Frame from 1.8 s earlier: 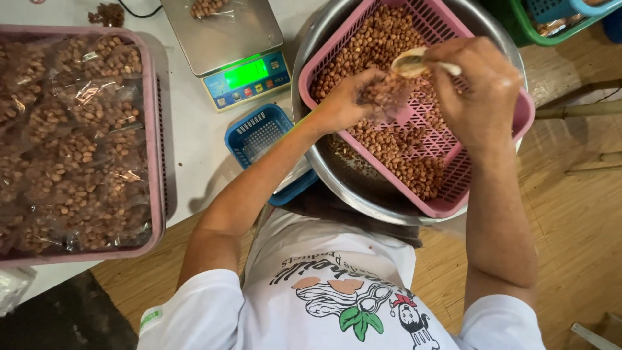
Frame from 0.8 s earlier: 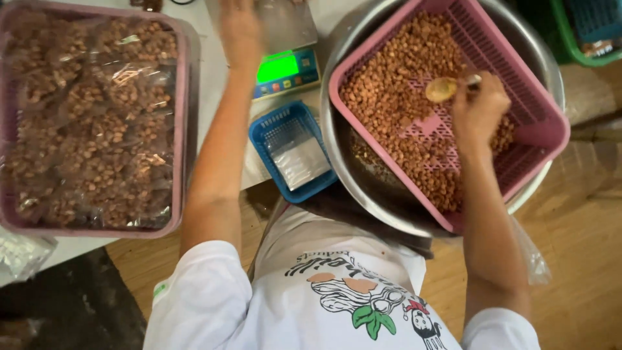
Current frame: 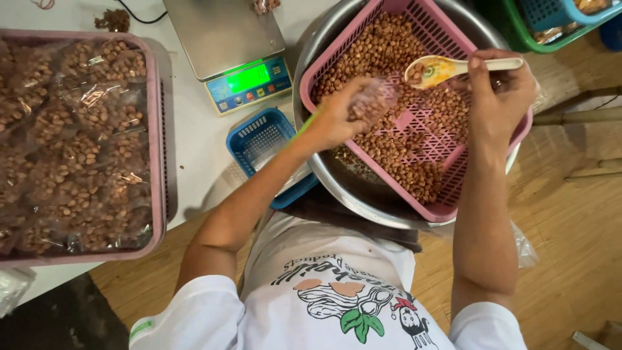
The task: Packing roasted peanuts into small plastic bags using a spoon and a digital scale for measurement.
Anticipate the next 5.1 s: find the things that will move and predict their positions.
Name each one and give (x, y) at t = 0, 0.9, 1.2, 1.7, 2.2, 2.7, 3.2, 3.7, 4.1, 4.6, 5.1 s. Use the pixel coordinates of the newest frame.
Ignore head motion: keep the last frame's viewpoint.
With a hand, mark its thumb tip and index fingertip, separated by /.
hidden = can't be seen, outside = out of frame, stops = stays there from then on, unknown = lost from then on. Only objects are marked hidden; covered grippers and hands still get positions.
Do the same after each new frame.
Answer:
cream plastic spoon: (455, 68) (440, 70) (438, 109) (453, 122) (391, 105) (393, 103) (417, 85) (424, 78) (459, 74) (416, 98) (412, 90)
small clear peanut bag: (373, 100) (346, 134) (5, 148) hidden hidden hidden hidden hidden hidden hidden hidden
small clear peanut bag: (264, 6) (264, 6) (264, 6) (264, 6) (264, 6) (264, 6) (264, 6) (264, 6) (265, 10) (265, 16) (266, 21)
small clear peanut bag: hidden hidden hidden hidden (250, 118) (257, 143) (334, 107) (390, 105) (388, 106) (321, 76) (254, 45)
left hand: (372, 123)/(376, 81) (340, 128)/(342, 125) (32, 142)/outside (264, 139)/(252, 113) (256, 123)/(255, 126) (272, 141)/(263, 133) (335, 118)/(332, 120) (396, 127)/(393, 96) (388, 115)/(388, 106) (246, 22)/(236, 4) (242, 3)/(242, 1)
right hand: (472, 58)/(478, 57) (473, 65)/(473, 60) (464, 102)/(464, 100) (466, 99)/(469, 101) (389, 103)/(391, 100) (406, 92)/(410, 87) (435, 72)/(435, 70) (439, 75)/(438, 74) (480, 63)/(485, 62) (430, 90)/(429, 85) (427, 83)/(426, 78)

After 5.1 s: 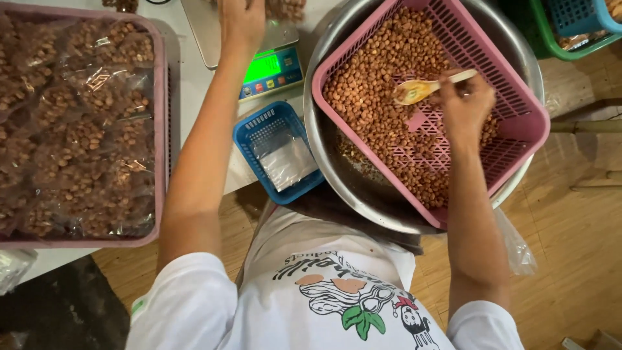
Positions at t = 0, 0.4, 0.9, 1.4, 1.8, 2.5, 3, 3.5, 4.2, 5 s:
cream plastic spoon: (430, 87) (467, 73) (468, 65) (436, 111) (441, 75) (392, 94) (416, 83) (404, 91) (427, 72) (467, 85)
small clear peanut bag: (286, 9) (386, 99) (384, 105) (11, 160) hidden hidden hidden hidden hidden hidden
small clear peanut bag: (271, 34) (214, 5) stops
small clear peanut bag: hidden hidden hidden hidden hidden hidden (284, 145) (294, 106) (386, 110) (364, 62)
left hand: outside (378, 121)/(390, 67) (379, 123)/(381, 102) (26, 163)/(16, 155) (270, 136)/(255, 117) (275, 137)/(278, 133) (283, 150)/(276, 141) (293, 98)/(307, 88) (394, 115)/(390, 106) (365, 58)/(367, 59)
right hand: (446, 81)/(445, 76) (484, 64)/(494, 60) (500, 59)/(511, 50) (462, 103)/(463, 99) (453, 63)/(465, 65) (390, 92)/(392, 88) (428, 76)/(425, 73) (408, 87)/(407, 83) (442, 70)/(441, 62) (486, 75)/(489, 70)

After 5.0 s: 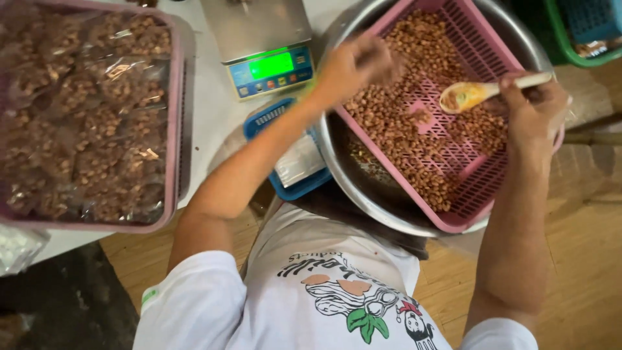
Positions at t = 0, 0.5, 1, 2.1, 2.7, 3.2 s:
cream plastic spoon: (486, 90) (460, 106) (484, 92) (485, 91) (453, 125) (457, 63)
small clear peanut bag: (236, 2) (236, 2) (383, 97) (397, 114) (74, 86) hidden
small clear peanut bag: (382, 64) (292, 8) stops
left hand: (386, 58)/(387, 59) (245, 5)/outside (380, 125)/(387, 59) (389, 129)/(406, 76) (101, 72)/(83, 63) (287, 146)/(270, 130)
right hand: (506, 82)/(510, 77) (474, 98)/(476, 94) (505, 83)/(510, 81) (507, 79)/(514, 80) (475, 119)/(477, 114) (467, 58)/(480, 51)

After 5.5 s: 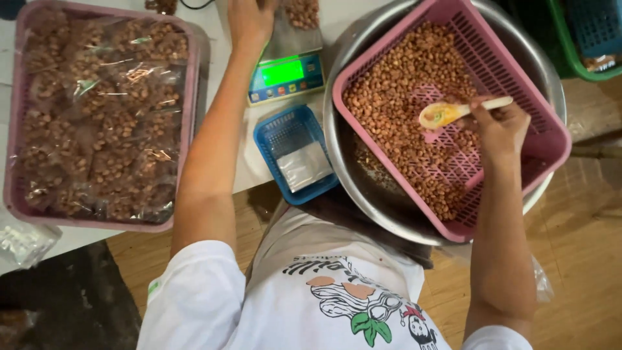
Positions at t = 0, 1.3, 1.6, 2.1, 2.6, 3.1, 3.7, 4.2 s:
cream plastic spoon: (459, 111) (435, 92) (411, 105) (417, 98) (428, 91) (467, 103) (430, 115) (381, 73)
small clear peanut bag: hidden (251, 16) (251, 16) (251, 16) (251, 16) (251, 16) (248, 12) (336, 105)
small clear peanut bag: hidden hidden (292, 144) (347, 106) (401, 112) (379, 80) (283, 15) (283, 15)
right hand: (475, 104)/(476, 100) (449, 89)/(449, 84) (418, 103)/(417, 97) (434, 89)/(435, 87) (440, 93)/(436, 89) (486, 97)/(486, 97) (447, 109)/(445, 103) (373, 84)/(373, 85)

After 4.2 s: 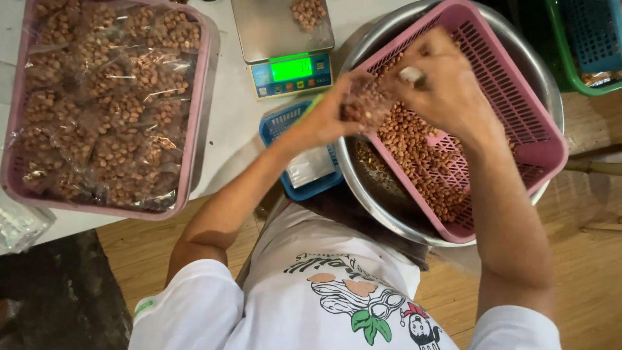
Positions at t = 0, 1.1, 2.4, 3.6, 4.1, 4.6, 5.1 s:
cream plastic spoon: (408, 75) (448, 102) (425, 115) (456, 83) (493, 90) (459, 138) (440, 150)
small clear peanut bag: (308, 13) (308, 13) (308, 13) (308, 13) (308, 13) (295, 16) (281, 20)
small clear peanut bag: hidden hidden (309, 99) (416, 113) (427, 116) (329, 4) (291, 8)
left hand: (366, 130)/(372, 70) (259, 104)/(259, 100) (301, 111)/(310, 106) (415, 128)/(421, 106) (423, 131)/(433, 103) (344, 5)/(347, 7) (288, 27)/(289, 22)
right hand: (399, 85)/(398, 86) (414, 93)/(414, 68) (428, 112)/(428, 113) (472, 84)/(471, 81) (515, 83)/(519, 82) (480, 133)/(483, 131) (464, 152)/(470, 148)

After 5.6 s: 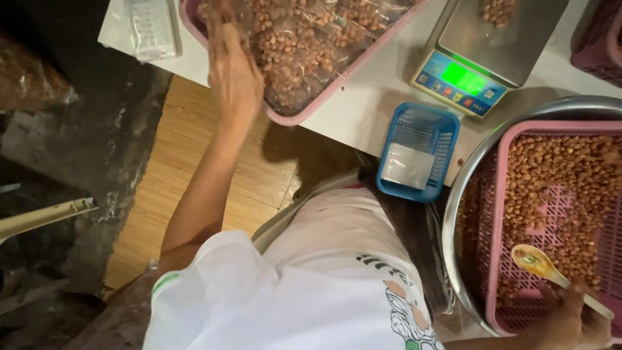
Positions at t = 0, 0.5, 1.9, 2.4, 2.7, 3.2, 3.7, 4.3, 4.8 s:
cream plastic spoon: (552, 274) (561, 268) outside outside outside (571, 222) (572, 227) (552, 217) (559, 211)
small clear peanut bag: (499, 11) (499, 11) (499, 11) (499, 11) (499, 11) (504, 17) (564, 139) (548, 182) (528, 166)
small clear peanut bag: hidden hidden (572, 212) (592, 230) outside (585, 72) stops
left hand: (245, 50)/(239, 33) (291, 49)/(277, 22) (559, 218)/(573, 208) (572, 236)/(595, 222) outside (492, 29)/(516, 2) (575, 161)/(606, 113) (540, 205)/(584, 176) (526, 187)/(560, 155)
right hand: (586, 289)/(587, 287) (592, 278)/(598, 276) outside outside outside (593, 229)/(596, 226) (599, 235)/(600, 230) (572, 219)/(573, 217) (580, 215)/(578, 214)

